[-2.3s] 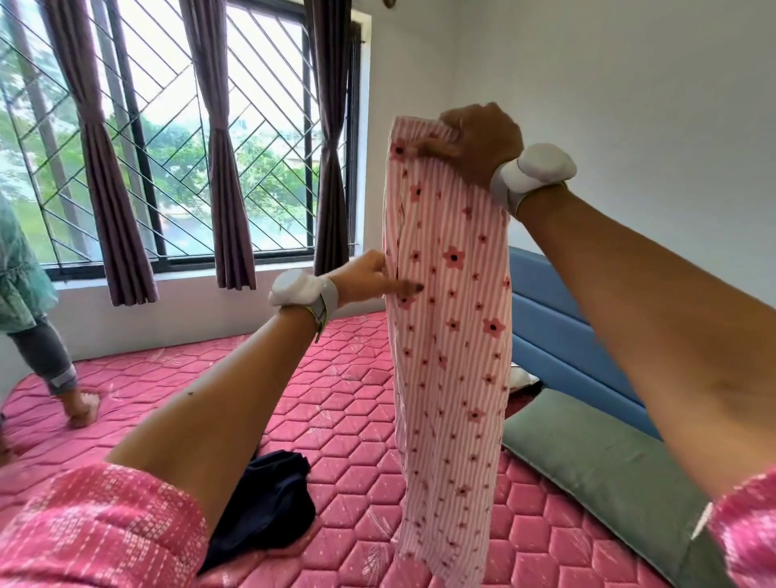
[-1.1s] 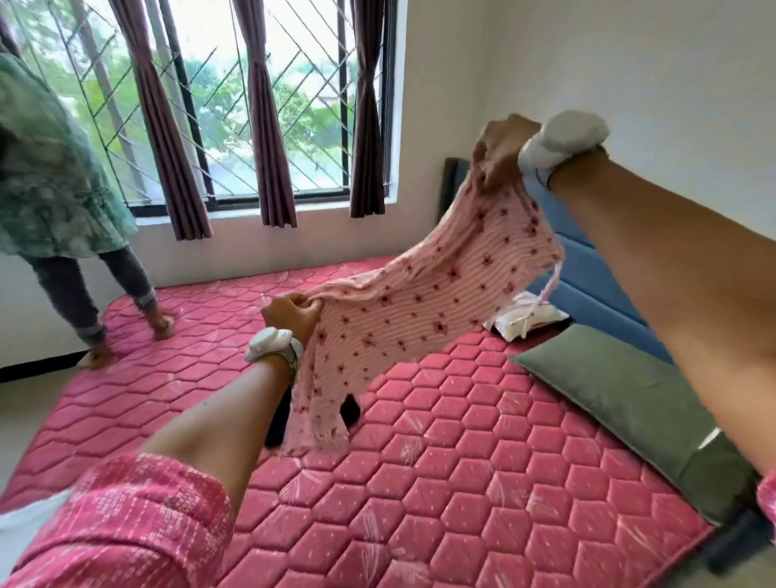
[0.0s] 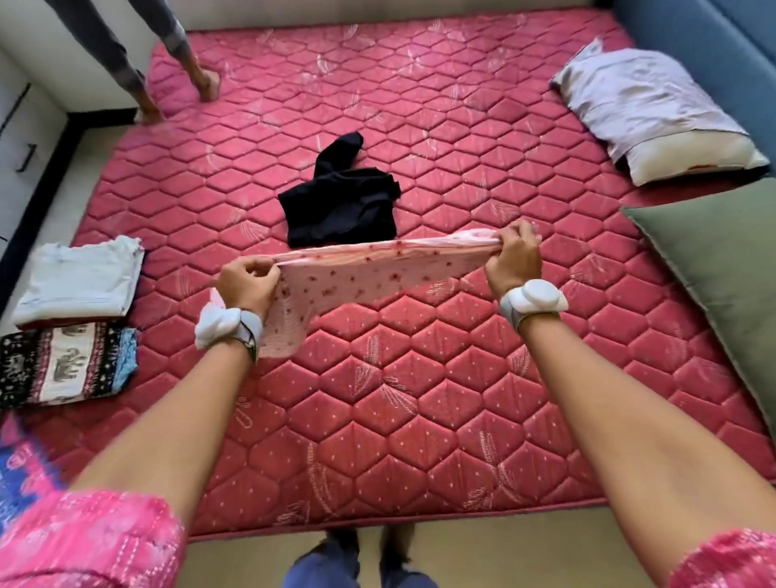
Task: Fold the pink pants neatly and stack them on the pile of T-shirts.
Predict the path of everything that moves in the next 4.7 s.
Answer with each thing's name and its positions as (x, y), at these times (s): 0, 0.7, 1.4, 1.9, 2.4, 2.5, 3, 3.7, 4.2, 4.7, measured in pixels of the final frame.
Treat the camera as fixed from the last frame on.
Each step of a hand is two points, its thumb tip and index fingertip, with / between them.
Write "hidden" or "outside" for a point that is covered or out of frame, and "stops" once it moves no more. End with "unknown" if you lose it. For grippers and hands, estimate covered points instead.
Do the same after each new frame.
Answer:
pink striped floral pants: (370, 273) (377, 317) (364, 324) (347, 337) (307, 344) (306, 346) (304, 351) (307, 350) (295, 340) (302, 348)
left hand: (274, 269)/(272, 263) (346, 366)/(341, 361) (218, 297)/(225, 293) (174, 367)/(145, 379) (142, 405)/(145, 392) (137, 412)/(151, 413) (145, 416)/(151, 432) (195, 387)/(175, 365) (200, 371)/(182, 378) (166, 385)/(133, 400)
right hand: (508, 254)/(499, 238) (358, 364)/(353, 352) (354, 376)/(342, 362) (264, 384)/(270, 368) (177, 383)/(164, 384) (179, 406)/(172, 411) (195, 430)/(183, 413) (212, 375)/(204, 365) (201, 359)/(197, 349) (199, 386)/(190, 369)

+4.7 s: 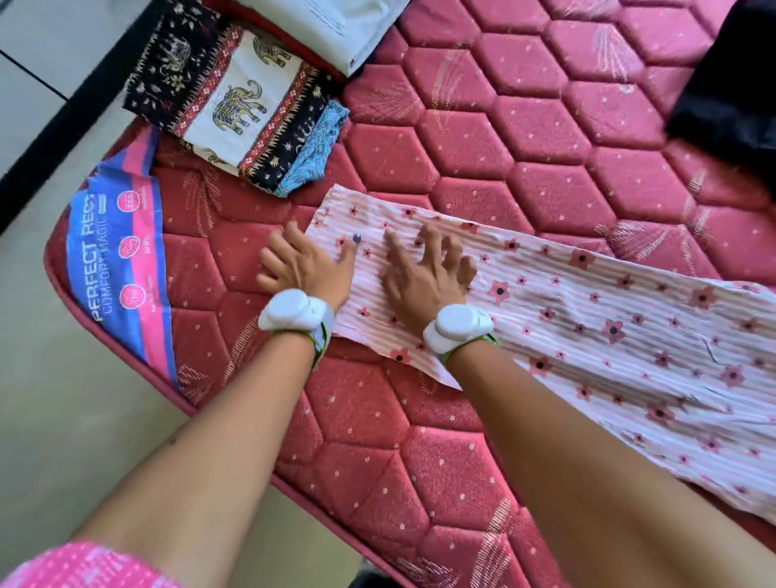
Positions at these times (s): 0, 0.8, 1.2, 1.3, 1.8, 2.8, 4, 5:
pink striped floral pants: (600, 339) outside outside outside outside outside (723, 383) (674, 380)
left hand: (350, 235)/(296, 224) (638, 302)/(617, 242) outside outside outside outside (696, 384)/(678, 368) (650, 404)/(586, 360)
right hand: (390, 270)/(391, 234) (667, 295)/(621, 302) outside outside outside outside (763, 415)/outside (703, 282)/(715, 258)

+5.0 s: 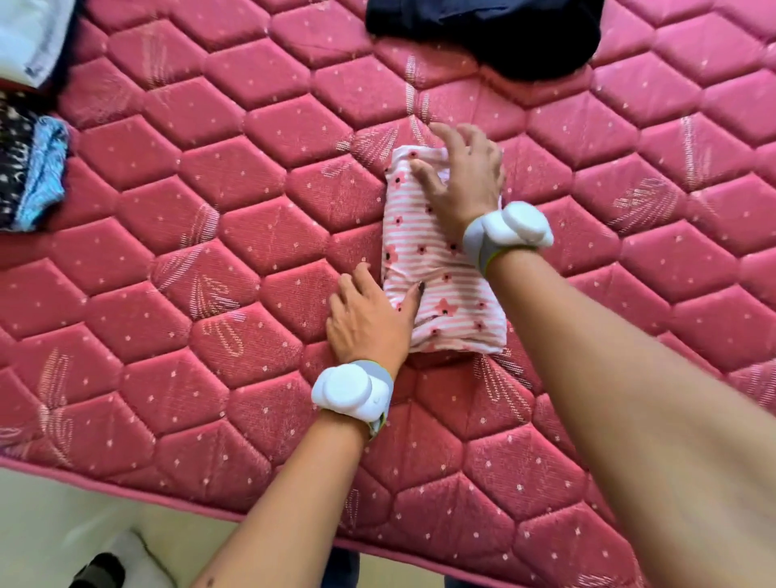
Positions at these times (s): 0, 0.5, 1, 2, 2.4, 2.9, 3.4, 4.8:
pink striped floral pants: (434, 255) (407, 217) (392, 251) (397, 289) (326, 262) (23, 138) outside outside
left hand: (416, 284)/(363, 268) (443, 257)/(420, 194) (391, 284)/(379, 244) (396, 334)/(384, 367) (263, 239)/(317, 257) outside outside outside
right hand: (417, 159)/(428, 134) (393, 169)/(382, 166) (423, 253)/(423, 262) (431, 254)/(431, 251) (346, 213)/(336, 216) (54, 173)/(36, 133) outside/(25, 108) outside

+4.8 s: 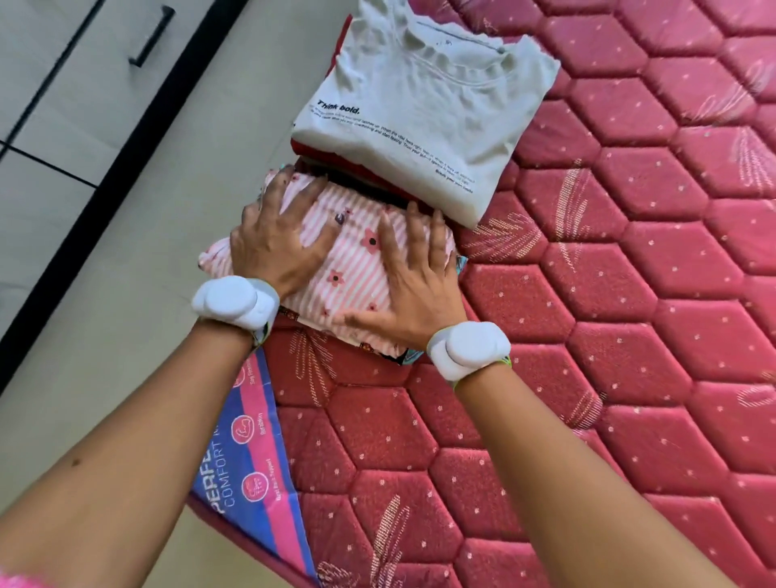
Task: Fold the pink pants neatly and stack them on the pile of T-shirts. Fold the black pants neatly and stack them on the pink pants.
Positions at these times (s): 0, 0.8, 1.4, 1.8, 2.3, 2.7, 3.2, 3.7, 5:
left hand: (335, 220)/(320, 174) (688, 307)/(686, 255) outside outside outside outside (645, 465)/(551, 402) (753, 381)/(705, 354) unknown
right hand: (341, 313)/(387, 217) (691, 371)/(734, 302) outside outside outside outside outside outside unknown

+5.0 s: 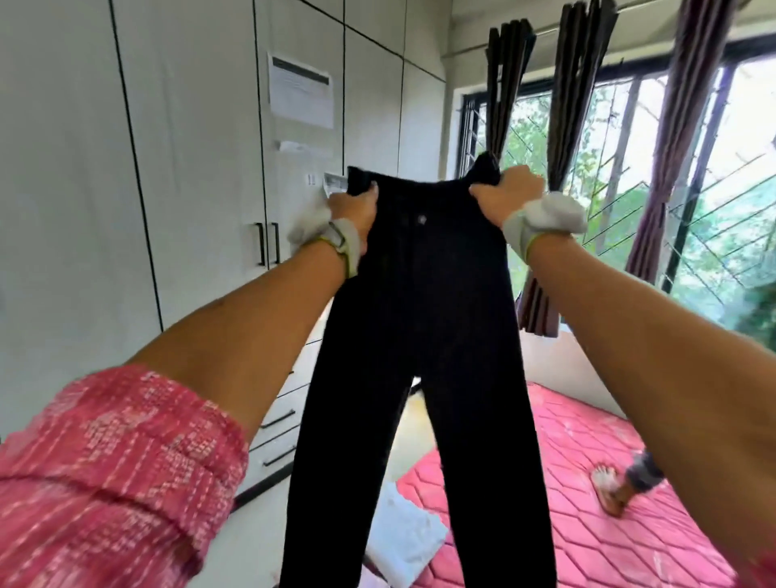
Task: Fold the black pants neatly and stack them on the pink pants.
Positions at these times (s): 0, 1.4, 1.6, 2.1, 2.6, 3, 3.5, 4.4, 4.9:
black pants: (418, 352) (409, 361) (401, 361) (409, 353) (417, 362) (398, 386) (406, 376) outside outside
left hand: (378, 182)/(367, 196) (398, 158)/(421, 189) (362, 147)/(404, 175) (364, 269)/(361, 265) (389, 246)/(386, 223) (373, 327)/(357, 325) (355, 444)/(351, 442) outside outside
right hand: (470, 180)/(494, 194) (391, 181)/(429, 170) (374, 186)/(427, 179) (340, 180)/(355, 135) (351, 220)/(370, 209) (337, 253)/(393, 222) (343, 269)/(391, 219) outside outside

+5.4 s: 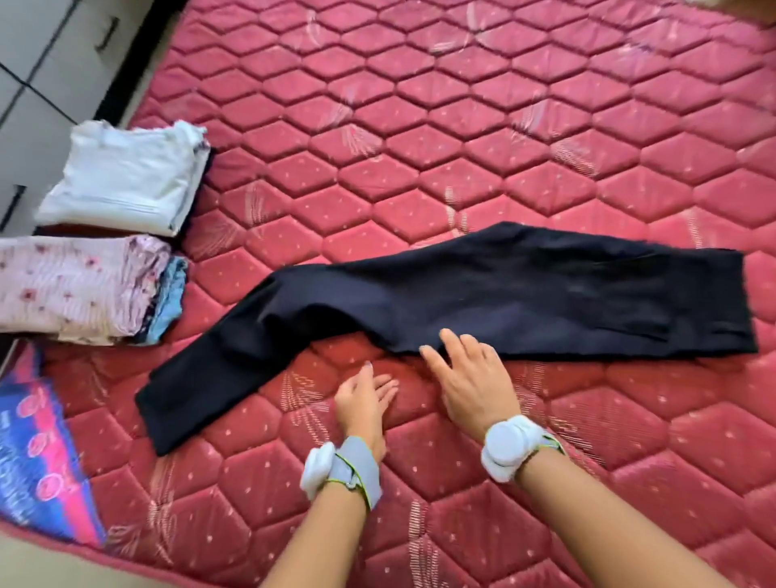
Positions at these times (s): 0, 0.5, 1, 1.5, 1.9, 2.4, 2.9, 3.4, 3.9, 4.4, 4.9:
black pants: (455, 295) (418, 287) (371, 296) (317, 317) (304, 336) (284, 343) (296, 327) (319, 339) (327, 342) (341, 325) (486, 306)
left hand: (372, 368)/(376, 371) (318, 295)/(308, 295) (158, 369)/(154, 374) (122, 384)/(131, 377) (105, 386)/(117, 382) (95, 424)/(74, 409) (132, 372)/(127, 374) (130, 367)/(102, 392) (88, 360)/(81, 381) (160, 314)/(138, 298) (401, 307)/(405, 302)
right hand: (452, 376)/(434, 347) (401, 332)/(385, 308) (369, 354)/(357, 327) (309, 366)/(308, 358) (234, 360)/(242, 347) (182, 375)/(182, 346) (213, 343)/(242, 333) (245, 348)/(251, 338) (251, 382)/(251, 367) (285, 308)/(278, 310) (504, 273)/(476, 290)

